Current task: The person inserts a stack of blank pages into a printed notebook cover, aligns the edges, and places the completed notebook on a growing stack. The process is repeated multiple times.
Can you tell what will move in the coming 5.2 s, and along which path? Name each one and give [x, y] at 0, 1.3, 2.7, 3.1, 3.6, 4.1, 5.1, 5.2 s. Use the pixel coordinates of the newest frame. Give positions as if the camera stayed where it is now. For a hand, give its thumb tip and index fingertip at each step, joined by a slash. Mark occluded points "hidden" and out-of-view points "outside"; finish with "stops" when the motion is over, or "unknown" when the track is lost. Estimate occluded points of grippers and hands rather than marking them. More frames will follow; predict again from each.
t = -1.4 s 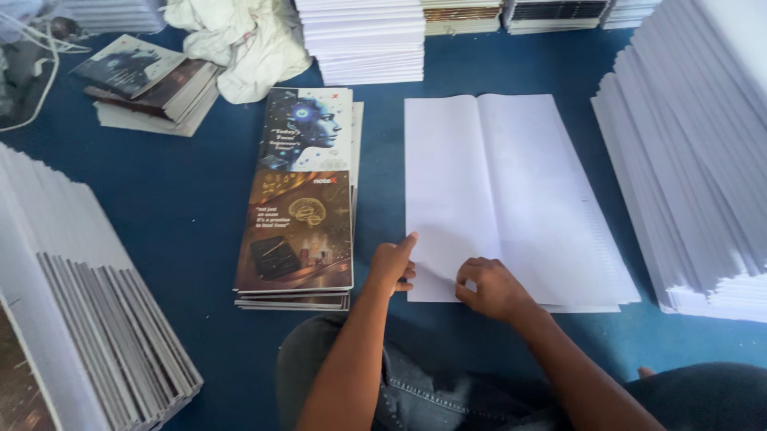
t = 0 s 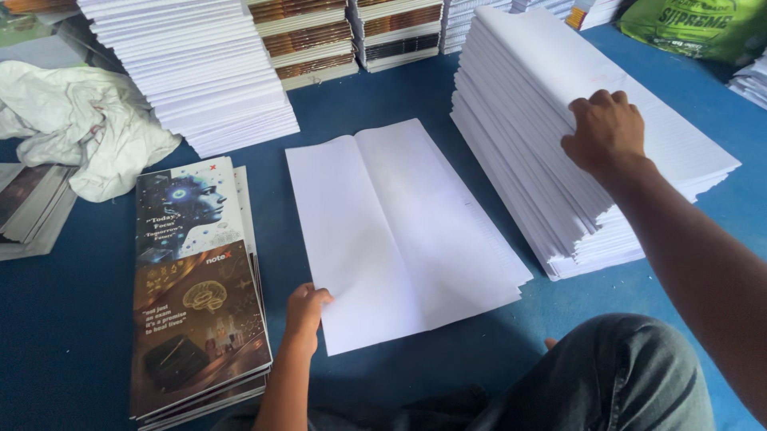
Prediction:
folded bundle of lined pages: [611, 96] [601, 109] [521, 119] [449, 192] [428, 213] [427, 221] [405, 245] [405, 245]
white index sheet: [395, 233] [396, 237] [385, 231] [370, 233] [364, 229] [410, 230] [403, 249] [403, 249]
left hand: [330, 298]/[329, 292] [324, 299]/[324, 298] [315, 282]/[308, 256] [332, 258]/[316, 239] [379, 234]/[375, 212] [367, 268]/[354, 254] [357, 267]/[356, 255] [359, 266]/[357, 255]
right hand: [573, 139]/[574, 109] [580, 121]/[607, 131] [540, 114]/[538, 103] [460, 188]/[461, 176] [439, 212]/[438, 202] [433, 218]/[431, 211] [426, 233]/[430, 244] [423, 235]/[429, 242]

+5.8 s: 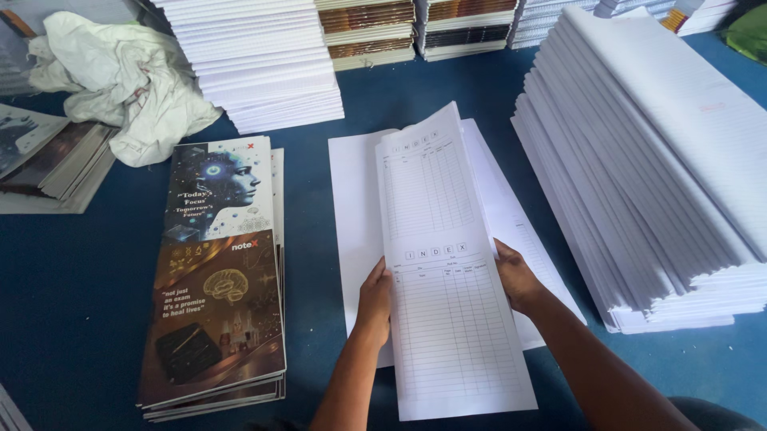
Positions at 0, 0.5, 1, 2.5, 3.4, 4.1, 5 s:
folded bundle of lined pages: [446, 261] [440, 257] [438, 254] [430, 244] [427, 242] [429, 240] [445, 259]
white index sheet: [443, 261] [437, 257] [435, 254] [427, 244] [425, 242] [429, 240] [443, 259]
left hand: [387, 269]/[390, 256] [382, 269]/[384, 253] [378, 266]/[380, 252] [384, 252]/[393, 253] [394, 249]/[393, 246] [394, 250]/[397, 243] [406, 290]/[408, 299]
right hand: [477, 249]/[468, 247] [474, 249]/[461, 247] [469, 251]/[460, 244] [462, 257]/[451, 236] [464, 236]/[456, 228] [509, 210]/[474, 233] [461, 255]/[469, 257]

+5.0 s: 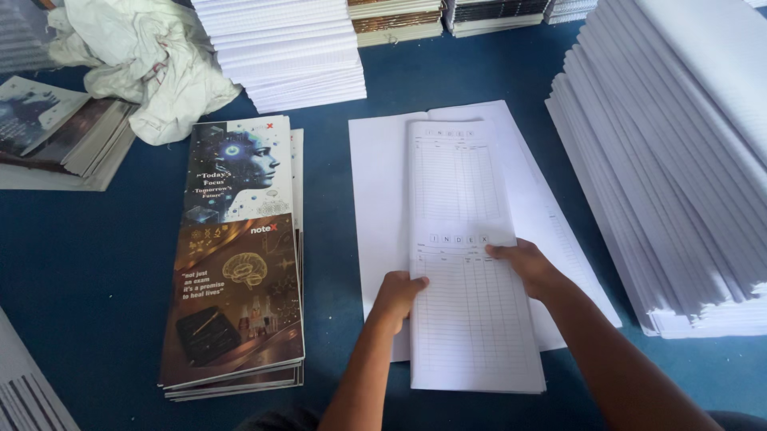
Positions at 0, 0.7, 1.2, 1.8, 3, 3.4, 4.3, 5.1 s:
folded bundle of lined pages: [467, 249] [466, 245] [466, 242] [463, 242] [463, 241] [465, 242] [489, 232] [482, 217]
white index sheet: [465, 249] [464, 245] [463, 242] [461, 242] [462, 241] [463, 242] [487, 232] [480, 217]
printed notebook cover: [236, 233] [236, 233] [236, 233] [236, 233] [297, 226] [362, 228] [367, 230] [360, 220]
left hand: [425, 279]/[426, 288] [424, 275]/[428, 279] [415, 272]/[412, 277] [312, 248]/[281, 234] [353, 248]/[338, 231] [410, 259]/[400, 242] [413, 256]/[404, 251] [406, 244]/[399, 237]
right hand: [485, 246]/[492, 247] [480, 263]/[487, 257] [485, 262]/[493, 248] [482, 262]/[490, 252] [480, 262]/[491, 250] [478, 264]/[484, 250] [509, 245]/[516, 227] [503, 236]/[509, 222]

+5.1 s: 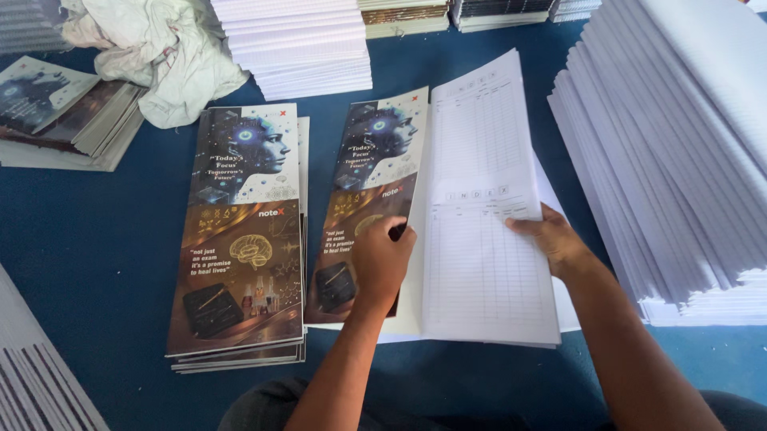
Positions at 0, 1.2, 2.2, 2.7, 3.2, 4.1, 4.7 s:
printed notebook cover: [369, 204] [412, 213] [440, 215] [440, 212] [442, 226] stops
left hand: [413, 229]/[406, 223] [469, 246]/[460, 240] [379, 236]/[379, 217] [380, 235]/[380, 217] [387, 246]/[388, 228] stops
right hand: [506, 223]/[513, 211] [476, 237]/[475, 220] [484, 235]/[482, 216] [483, 241]/[480, 217] [480, 247]/[474, 235] stops

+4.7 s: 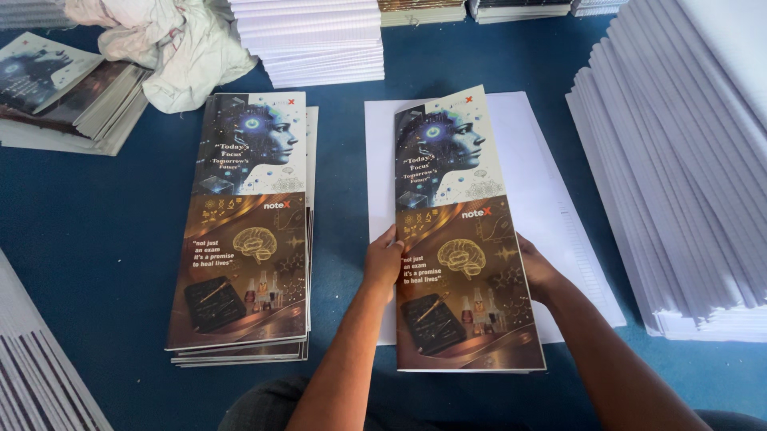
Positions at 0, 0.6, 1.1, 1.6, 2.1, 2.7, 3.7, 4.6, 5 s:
printed notebook cover: [460, 220] [462, 216] [461, 216] [458, 221] [456, 218] [461, 216] [428, 206] outside outside
left hand: [400, 242]/[398, 224] [412, 244]/[400, 223] [416, 243]/[404, 216] [413, 242]/[394, 225] [414, 237]/[409, 229] [427, 259]/[414, 220] [390, 256]/[384, 214] outside outside
right hand: [493, 251]/[488, 230] [490, 257]/[487, 238] [491, 257]/[485, 240] [492, 255]/[484, 236] [518, 223]/[492, 238] [491, 255]/[488, 251] [468, 246]/[469, 241] [135, 275]/[172, 259] outside

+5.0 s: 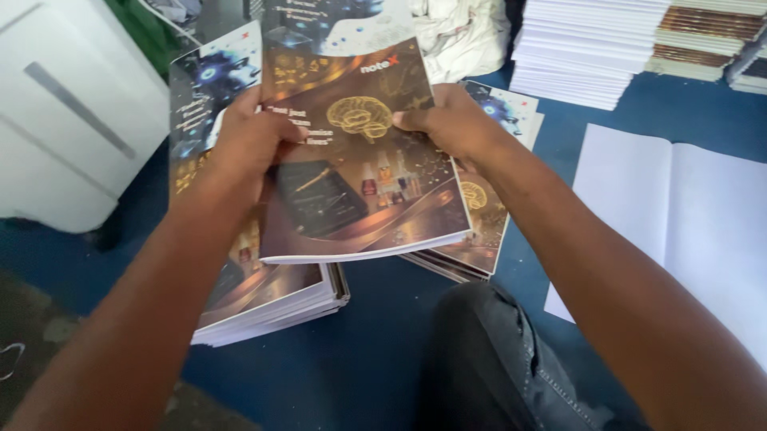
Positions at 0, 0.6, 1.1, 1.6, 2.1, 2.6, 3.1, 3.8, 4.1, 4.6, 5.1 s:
printed notebook cover: [348, 74] [228, 116] [238, 150] [239, 158] [237, 159] [237, 151] [239, 158] [251, 164] stops
left hand: [298, 130]/[295, 96] [189, 180]/[183, 152] [200, 208]/[191, 184] [201, 212]/[148, 167] [232, 192]/[183, 165] [244, 153]/[199, 136] [244, 161]/[206, 146] [237, 123]/[213, 113] [252, 121]/[215, 91] [249, 125]/[219, 113] [256, 124]/[232, 102]
right hand: [397, 118]/[394, 118] [277, 154]/[279, 152] [282, 192]/[293, 177] [281, 199]/[310, 180] [277, 199]/[301, 152] [276, 188]/[295, 145] [272, 156]/[291, 119] [278, 158]/[274, 119] [275, 162]/[268, 115] [270, 127]/[275, 114] [266, 133]/[263, 73]

